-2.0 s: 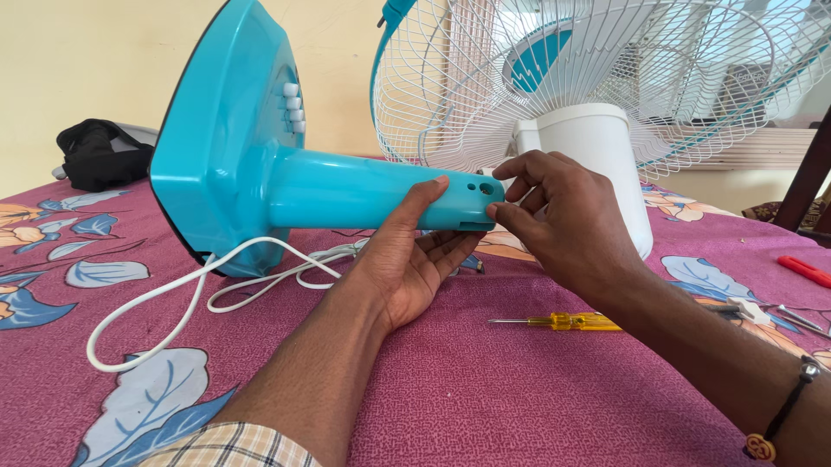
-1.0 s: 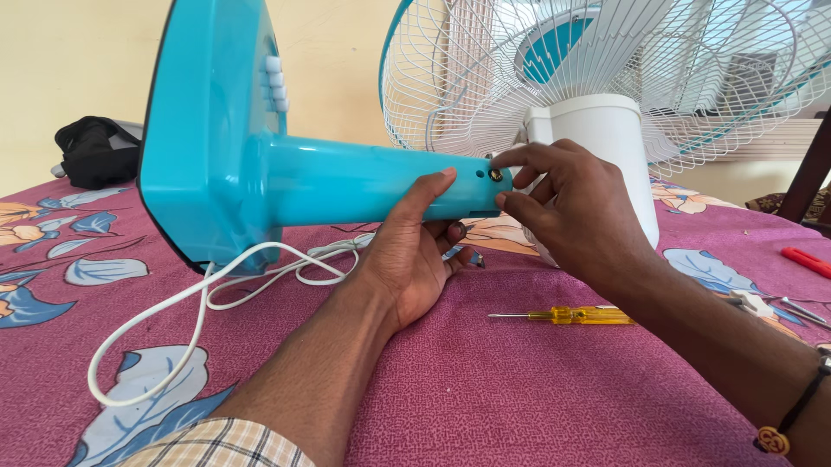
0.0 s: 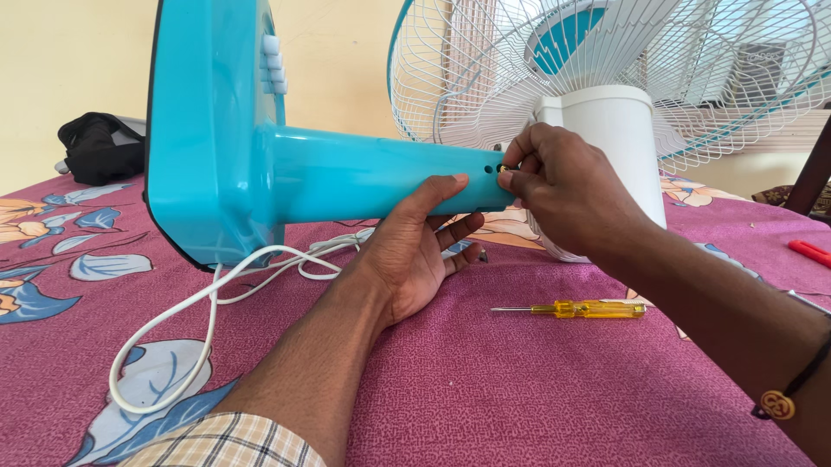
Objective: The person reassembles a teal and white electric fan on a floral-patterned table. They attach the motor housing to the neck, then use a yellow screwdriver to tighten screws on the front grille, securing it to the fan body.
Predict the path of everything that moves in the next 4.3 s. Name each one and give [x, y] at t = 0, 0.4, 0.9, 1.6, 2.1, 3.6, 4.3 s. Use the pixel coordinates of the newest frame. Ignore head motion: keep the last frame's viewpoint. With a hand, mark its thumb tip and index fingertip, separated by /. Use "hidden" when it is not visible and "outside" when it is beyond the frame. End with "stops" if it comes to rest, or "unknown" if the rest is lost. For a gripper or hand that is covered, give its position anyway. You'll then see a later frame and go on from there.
white fan head with wire grille: [591, 73] [590, 74] [579, 70] [577, 64] [563, 63] [573, 72] [573, 72]
long brass bolt: [503, 169] [508, 167] [551, 174] [559, 186] [554, 189] [610, 217] [620, 197]
left hand: [459, 181]/[460, 183] [459, 180]/[459, 186] [452, 179]/[446, 186] [444, 171]/[439, 185] [448, 162]/[450, 191] [488, 263]/[497, 256] [541, 230]/[538, 210]
right hand: [504, 179]/[510, 176] [519, 153]/[528, 155] [558, 146]/[550, 138] [563, 160]/[569, 170] [558, 174]/[563, 176] [639, 220]/[630, 214] [651, 209]/[649, 201]

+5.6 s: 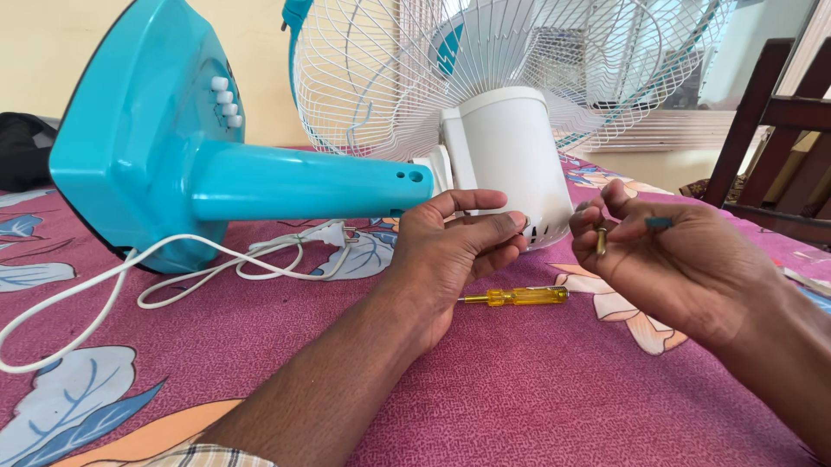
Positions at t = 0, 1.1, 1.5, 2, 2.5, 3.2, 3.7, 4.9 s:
long brass bolt: [601, 241] [654, 182] [713, 215] [669, 248] [670, 247] [645, 267] [649, 289] [649, 289]
small teal plastic piece: [658, 222] [644, 264] stops
left hand: [516, 221]/[504, 204] [624, 150]/[620, 127] [651, 236]/[653, 218] [615, 224]/[612, 207] [612, 226]/[612, 202] [619, 235]/[614, 197] [618, 258]/[619, 238] [385, 173]/[386, 160]
right hand: [612, 230]/[606, 193] [665, 156]/[671, 164] [735, 178]/[719, 212] [685, 236]/[686, 245] [681, 222]/[674, 241] [647, 269]/[656, 267] [675, 251]/[672, 246] [650, 277]/[654, 269]

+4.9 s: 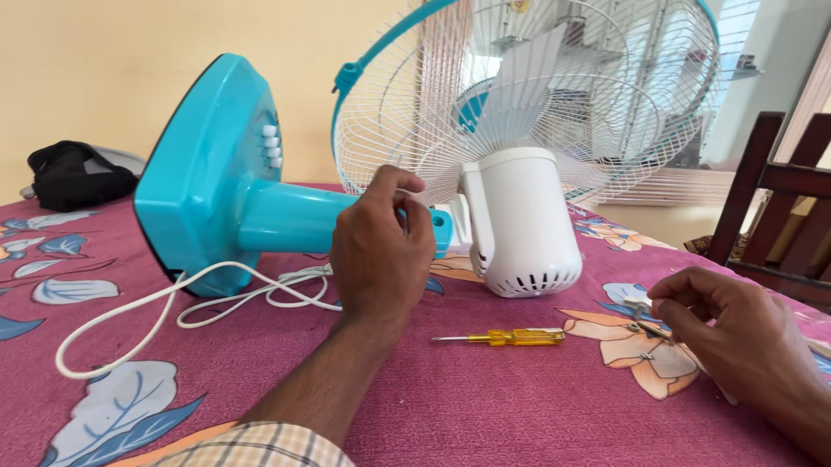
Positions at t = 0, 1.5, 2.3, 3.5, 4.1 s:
teal fan base with neck: [241, 201] [225, 187] stops
left hand: [412, 200]/[414, 187] [401, 184]/[413, 215] [404, 191]/[415, 210] [396, 192]/[388, 221] [401, 196]/[405, 221]
right hand: [660, 310]/[664, 303] [498, 248]/[576, 178] [524, 244]/[578, 180] [533, 251]/[585, 179] [538, 251]/[590, 177]

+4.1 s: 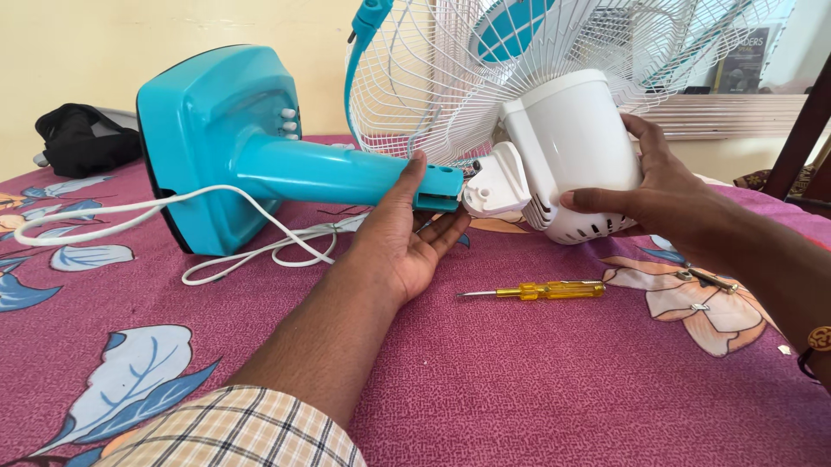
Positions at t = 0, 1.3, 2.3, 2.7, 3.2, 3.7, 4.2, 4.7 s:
teal fan base with neck: [244, 158] [253, 156] [256, 157] [260, 159] [274, 167] [273, 159] [284, 164] [277, 159]
yellow screwdriver: [536, 291] [536, 291] [536, 291] [536, 291] [536, 291] [536, 291] [536, 291] [559, 257]
left hand: [422, 155]/[427, 185] [447, 166]/[467, 186] [415, 180]/[410, 195] [386, 167]/[384, 189] [415, 166]/[413, 183] [405, 161]/[403, 185] [371, 154]/[381, 181] [378, 154]/[388, 176]
right hand: [571, 208]/[627, 125] [563, 213]/[633, 162] [552, 233]/[625, 166] [546, 243]/[633, 153] [568, 228]/[624, 146] [586, 213]/[651, 138] [542, 311]/[534, 282] [565, 262]/[561, 250]

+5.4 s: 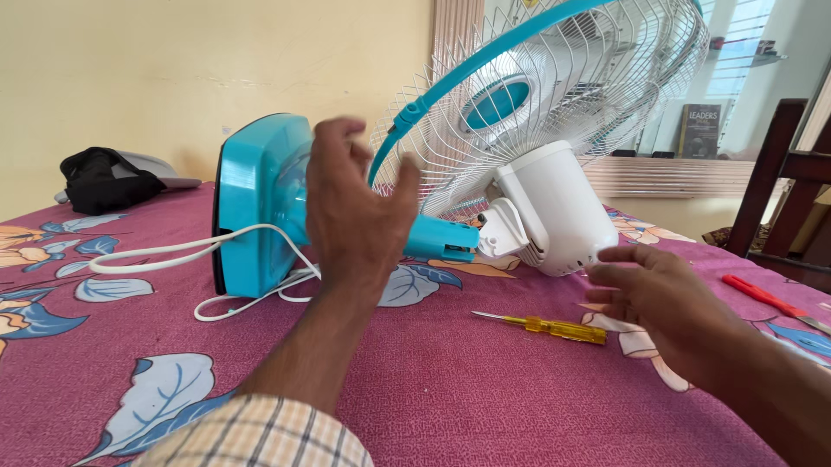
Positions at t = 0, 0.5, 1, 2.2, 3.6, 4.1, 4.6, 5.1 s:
white fan head with wire grille: [530, 127] [521, 125] [504, 124] [508, 118] [562, 121] [551, 121] [523, 111] [522, 108]
yellow screwdriver: [541, 326] [541, 326] [541, 326] [558, 284] [493, 186] [494, 202] [465, 184] [453, 181]
left hand: [416, 159]/[362, 125] [447, 178]/[392, 95] [440, 179]/[381, 98] [415, 259]/[355, 209] [469, 211]/[447, 93] [451, 222]/[415, 121] [456, 204]/[394, 129] [436, 208]/[386, 141]
right hand: [594, 263]/[590, 260] [570, 237]/[584, 253] [548, 278]/[546, 288] [552, 292]/[563, 295] [511, 192]/[493, 212] [499, 205]/[486, 206] [473, 174]/[462, 203] [465, 170]/[456, 193]

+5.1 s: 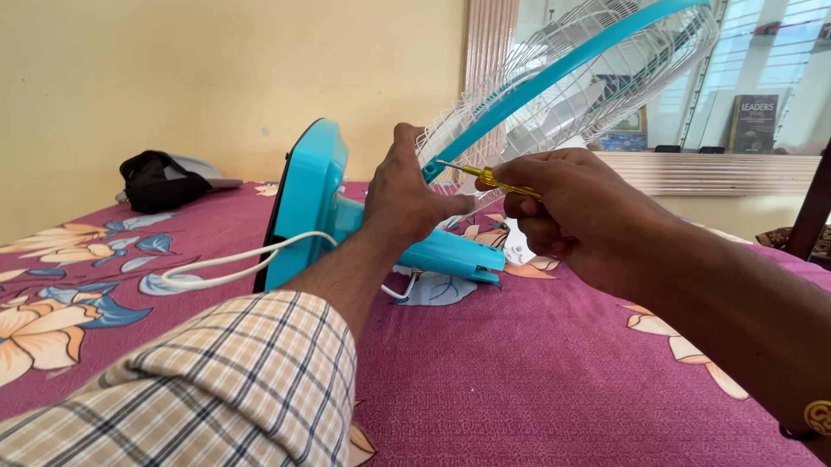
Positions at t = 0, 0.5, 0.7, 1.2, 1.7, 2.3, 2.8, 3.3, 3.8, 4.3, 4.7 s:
white fan head with wire grille: [561, 106] [561, 111] [559, 107] [556, 105] [560, 109] [573, 108] [594, 124] [613, 137] [551, 127] [572, 125] [575, 121]
yellow screwdriver: [493, 179] [486, 179] [484, 173] [479, 162] [477, 149] [483, 160] [526, 201] [490, 232] [544, 226] [543, 246] [537, 246]
left hand: [472, 207]/[424, 142] [472, 210]/[424, 139] [475, 207]/[422, 135] [474, 209]/[429, 141] [471, 214]/[430, 143] [468, 221]/[435, 145] [490, 231]/[452, 149] [469, 243]/[445, 159] [442, 229]/[411, 160] [403, 201]/[398, 208] [421, 157]/[450, 206]
right hand: [506, 169]/[495, 191] [489, 167]/[494, 185] [487, 159]/[496, 182] [479, 154]/[491, 163] [474, 137]/[489, 152] [491, 176]/[490, 159] [533, 225]/[541, 211] [483, 240]/[490, 226] [545, 242]/[540, 235] [536, 262]/[536, 249] [531, 261]/[526, 248]

